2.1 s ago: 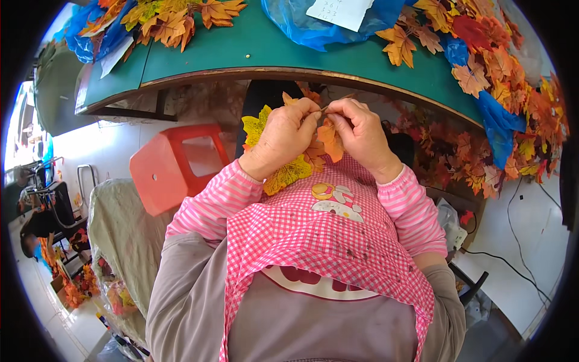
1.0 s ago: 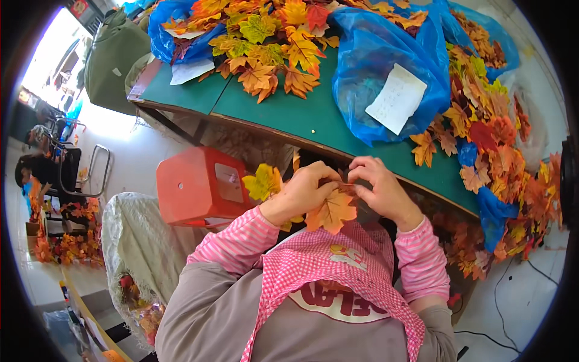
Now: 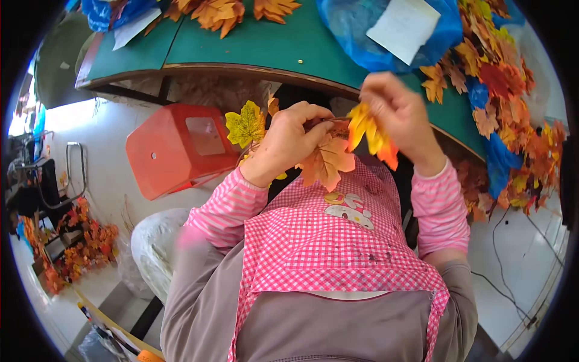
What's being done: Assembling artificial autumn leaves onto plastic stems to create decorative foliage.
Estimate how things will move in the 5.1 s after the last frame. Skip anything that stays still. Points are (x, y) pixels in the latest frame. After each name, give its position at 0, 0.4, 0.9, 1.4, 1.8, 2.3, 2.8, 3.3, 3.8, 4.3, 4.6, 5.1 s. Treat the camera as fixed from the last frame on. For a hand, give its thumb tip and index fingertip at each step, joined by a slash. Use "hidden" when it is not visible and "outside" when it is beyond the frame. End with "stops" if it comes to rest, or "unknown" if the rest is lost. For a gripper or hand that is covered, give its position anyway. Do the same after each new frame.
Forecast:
plastic stem with autumn leaves: (285, 140) (302, 148) (301, 147) (300, 145) (290, 149) (305, 144) (297, 145) (296, 149) (302, 142) stops
yellow maple leaf with orange-red tips: (369, 134) (378, 161) (372, 156) (363, 151) (339, 169) (349, 165) (331, 164) (334, 167) (348, 157) (343, 165) stops
pale tan maple leaf: (455, 76) (455, 76) (455, 76) (455, 76) (455, 76) (455, 76) (455, 76) (449, 81) (406, 147) (372, 153) stops
left hand: (327, 125)/(330, 118) (346, 132)/(351, 124) (347, 135)/(352, 127) (342, 132)/(345, 124) (331, 141)/(331, 138) (349, 138)/(347, 135) (338, 132)/(340, 128) (336, 140)/(338, 136) (349, 131)/(349, 124) (349, 137)/(349, 129) stops
right hand: (365, 98)/(366, 91) (372, 135)/(371, 126) (372, 134)/(368, 128) (359, 132)/(357, 126) (363, 152)/(363, 143) (367, 142)/(367, 134) (448, 114)/(447, 110) (454, 69)/(454, 71) (412, 117)/(411, 114) (370, 133)/(367, 129) stops

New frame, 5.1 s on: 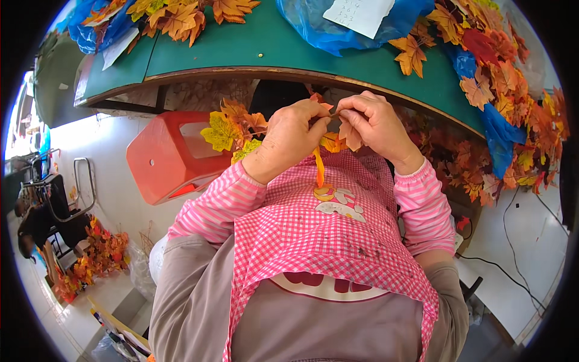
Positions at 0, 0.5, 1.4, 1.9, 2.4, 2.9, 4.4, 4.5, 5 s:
plastic stem with autumn leaves: (273, 134) (274, 135) (270, 140) (261, 127) (268, 127) (270, 134) (281, 134) (283, 131) (288, 134)
yellow maple leaf with orange-red tips: (322, 150) (322, 155) (309, 155) (299, 102) (313, 136) (306, 162) (312, 160) (316, 161) (328, 168)
pale tan maple leaf: (350, 134) (346, 139) (332, 145) (318, 138) hidden hidden hidden hidden hidden
orange maple leaf: hidden hidden hidden hidden hidden hidden (538, 77) (542, 74) (355, 157)
left hand: (324, 119)/(324, 114) (323, 123)/(324, 119) (304, 134)/(305, 131) (293, 127)/(292, 118) (304, 113)/(308, 105) (311, 127)/(314, 127) (317, 126)/(317, 130) (321, 130)/(321, 131) (332, 148)/(334, 141)
right hand: (345, 112)/(343, 108) (342, 117)/(337, 112) (354, 135)/(345, 127) (333, 112)/(325, 92) (320, 115)/(316, 112) (327, 129)/(326, 123) (538, 88)/(536, 87) (544, 82)/(541, 80) (349, 137)/(345, 132)

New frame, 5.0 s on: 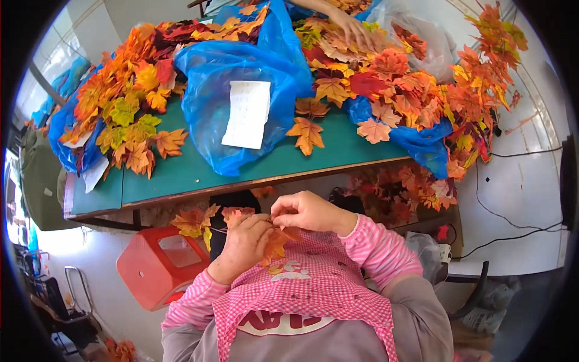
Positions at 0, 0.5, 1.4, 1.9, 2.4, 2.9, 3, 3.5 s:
yellow maple leaf with orange-red tips: (272, 248) (272, 233) (262, 241) (261, 242) (249, 243) (238, 245) (235, 246) hidden
orange maple leaf: (289, 233) (284, 199) (273, 227) (270, 229) (268, 233) (261, 227) (258, 232) (265, 232)
left hand: (270, 232)/(271, 226) (263, 217)/(263, 211) (252, 204)/(256, 207) (254, 209)/(256, 207) (247, 211)/(249, 205) (240, 206)/(244, 203) (240, 209)/(242, 204) (263, 210)/(263, 201)
right hand: (278, 219)/(275, 216) (290, 172)/(284, 170) (267, 204)/(266, 200) (262, 206)/(261, 202) (273, 196)/(266, 199) (276, 185)/(268, 181) (274, 189)/(266, 184) (271, 199)/(263, 191)

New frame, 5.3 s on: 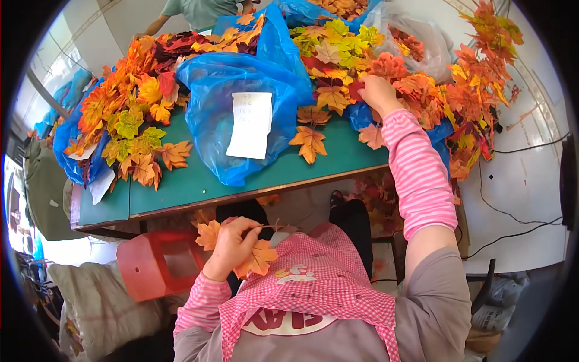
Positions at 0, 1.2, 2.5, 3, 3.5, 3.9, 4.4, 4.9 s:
plastic stem with autumn leaves: (237, 244) (234, 243) (227, 238) (230, 244) (230, 244) (231, 244) (227, 235) (228, 233)
orange maple leaf: (259, 257) (262, 259) (266, 238) (268, 246) (270, 249) (270, 248) (265, 232) (267, 230)
red maple leaf: (357, 90) (346, 86) (294, 224) (290, 232) (294, 233) (297, 235) (300, 236) (301, 233)
red maple leaf: hidden (340, 101) (327, 96) stops
left hand: (258, 230)/(258, 226) (261, 234)/(261, 228) (254, 212)/(253, 209) (259, 221)/(258, 216) (261, 223)/(260, 219) (259, 224)/(258, 218) (238, 213)/(235, 194) (238, 219)/(237, 209)
right hand: (362, 86)/(364, 80) (355, 57)/(357, 57) (271, 200)/(267, 198) (272, 213)/(267, 209) (272, 213)/(267, 211) (269, 217)/(264, 213) (269, 214)/(263, 211) (272, 209)/(268, 203)

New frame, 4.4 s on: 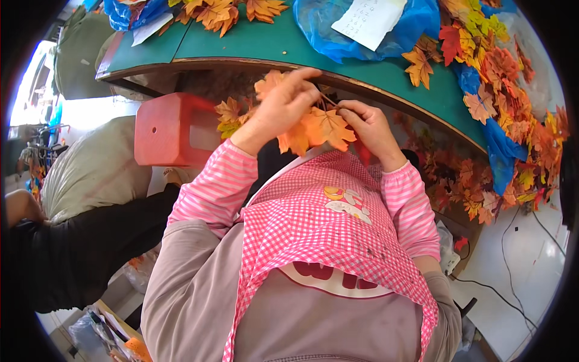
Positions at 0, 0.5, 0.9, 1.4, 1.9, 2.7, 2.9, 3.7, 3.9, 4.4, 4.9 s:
plastic stem with autumn leaves: (285, 113) (286, 112) (284, 118) (276, 114) (285, 110) (293, 116) (297, 114) (295, 111) (296, 112) stops
yellow maple leaf with orange-red tips: (294, 138) (298, 131) (282, 144) hidden hidden hidden hidden hidden hidden hidden hidden
orange maple leaf: (330, 129) (332, 128) (322, 137) (310, 127) hidden hidden hidden hidden hidden hidden hidden
red maple leaf: (364, 152) (368, 149) (361, 145) (331, 151) (333, 147) (335, 161) (333, 154) (328, 153) (329, 154) (330, 152) (332, 148)
yellow-green maple leaf: hidden hidden hidden hidden hidden hidden hidden (495, 27) (495, 27) (484, 25) (483, 23)
left hand: (313, 93)/(318, 73) (308, 101)/(309, 91) (307, 107)/(309, 103) (298, 110)/(301, 100) (341, 110)/(344, 102) (335, 119)/(335, 117) (333, 114)/(333, 111) (323, 118)/(325, 117) (324, 121)/(326, 119) (325, 126)/(326, 126) (325, 125)/(326, 123)
right hand: (342, 113)/(336, 107) (348, 109)/(345, 101) (344, 113)/(336, 113) (346, 126)/(347, 125) (356, 110)/(355, 100) (356, 124)/(355, 117) (376, 125)/(377, 119) (481, 54)/(479, 51) (479, 38)/(476, 37) (480, 31)/(477, 34) (491, 24)/(490, 27)

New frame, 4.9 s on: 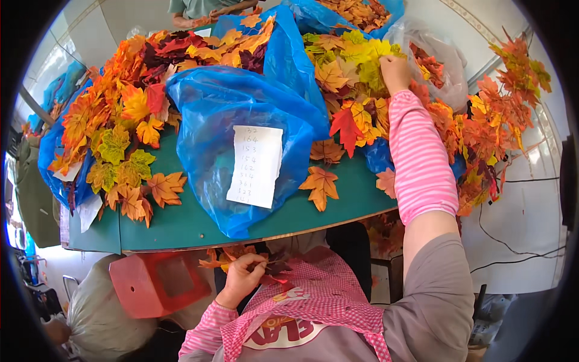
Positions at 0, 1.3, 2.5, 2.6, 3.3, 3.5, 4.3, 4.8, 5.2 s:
plastic stem with autumn leaves: (240, 264) (228, 272) (226, 272) (226, 272) (226, 271) (227, 269) (228, 276) stops
red maple leaf: (279, 280) (285, 291) stops
yellow-green maple leaf: (374, 65) (269, 294) (272, 295) (272, 295) (275, 295) (272, 298) (279, 306) stops
left hand: (264, 264)/(265, 261) (260, 261)/(262, 257) (263, 264)/(265, 261) (263, 263)/(265, 260) (266, 263)/(267, 260) (267, 263)/(267, 259) (268, 276)/(267, 272) stops
right hand: (383, 57)/(382, 59) (272, 254)/(270, 252) (275, 255)/(272, 253) (275, 255)/(272, 253) (279, 254)/(276, 252) (278, 257)/(273, 254) (281, 268)/(275, 266) stops

